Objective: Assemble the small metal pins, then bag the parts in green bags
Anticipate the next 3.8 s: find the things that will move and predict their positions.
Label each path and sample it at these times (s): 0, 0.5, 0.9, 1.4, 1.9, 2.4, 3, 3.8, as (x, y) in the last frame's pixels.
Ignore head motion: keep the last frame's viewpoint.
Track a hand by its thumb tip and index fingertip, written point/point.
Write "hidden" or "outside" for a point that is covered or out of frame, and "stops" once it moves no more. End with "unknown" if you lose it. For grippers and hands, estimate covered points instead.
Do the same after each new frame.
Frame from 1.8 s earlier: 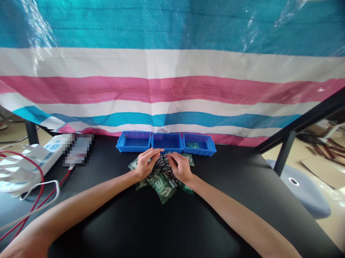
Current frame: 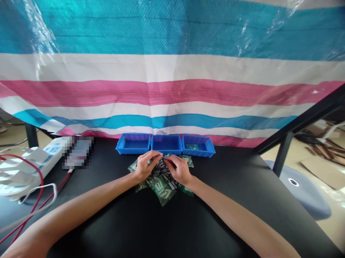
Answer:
small metal pin: (163, 157) (167, 159) (165, 142) stops
left hand: (160, 158)/(161, 155) (159, 158)/(162, 159) (160, 157)/(162, 159) (157, 157)/(160, 156) (162, 158)/(161, 155) (161, 157)/(161, 157) (163, 159)/(158, 164) (164, 160)/(161, 161)
right hand: (166, 161)/(164, 161) (170, 161)/(167, 161) (174, 148)/(173, 151) (176, 158)/(175, 161) (172, 153)/(170, 155) (168, 158)/(170, 163) (170, 157)/(170, 160) (168, 159)/(169, 163)

